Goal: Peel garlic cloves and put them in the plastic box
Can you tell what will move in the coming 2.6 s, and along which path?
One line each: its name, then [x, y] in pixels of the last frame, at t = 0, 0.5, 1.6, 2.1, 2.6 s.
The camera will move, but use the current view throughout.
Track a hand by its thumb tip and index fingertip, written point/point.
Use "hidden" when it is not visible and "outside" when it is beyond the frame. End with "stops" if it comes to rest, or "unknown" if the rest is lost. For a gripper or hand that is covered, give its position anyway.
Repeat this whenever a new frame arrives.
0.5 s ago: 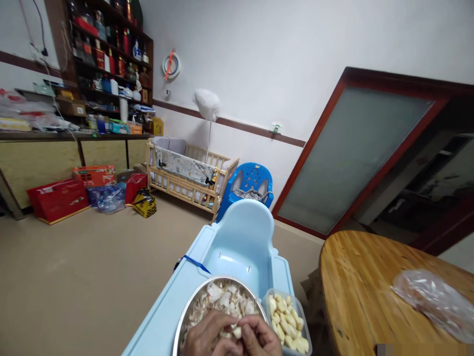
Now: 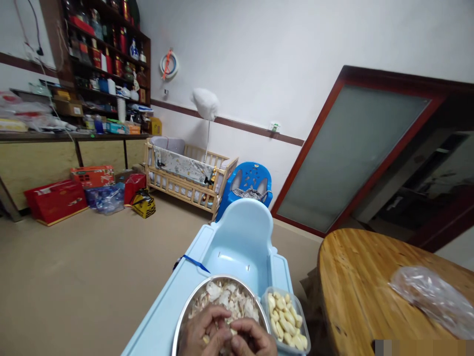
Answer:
garlic clove with papery skin: hidden hidden [222, 329] [228, 334] [230, 342]

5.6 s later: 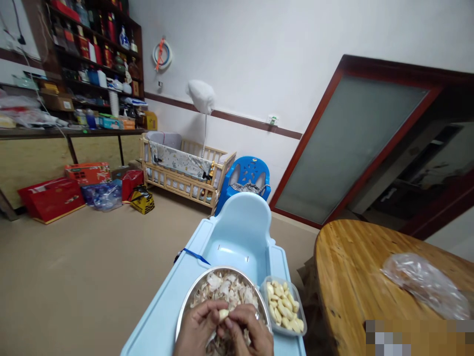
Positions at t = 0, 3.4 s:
garlic clove with papery skin: [223, 314] [217, 303]
left hand: [220, 307]/[226, 307] [216, 295]/[221, 292]
right hand: [232, 315]/[225, 319] [238, 325]/[226, 323]

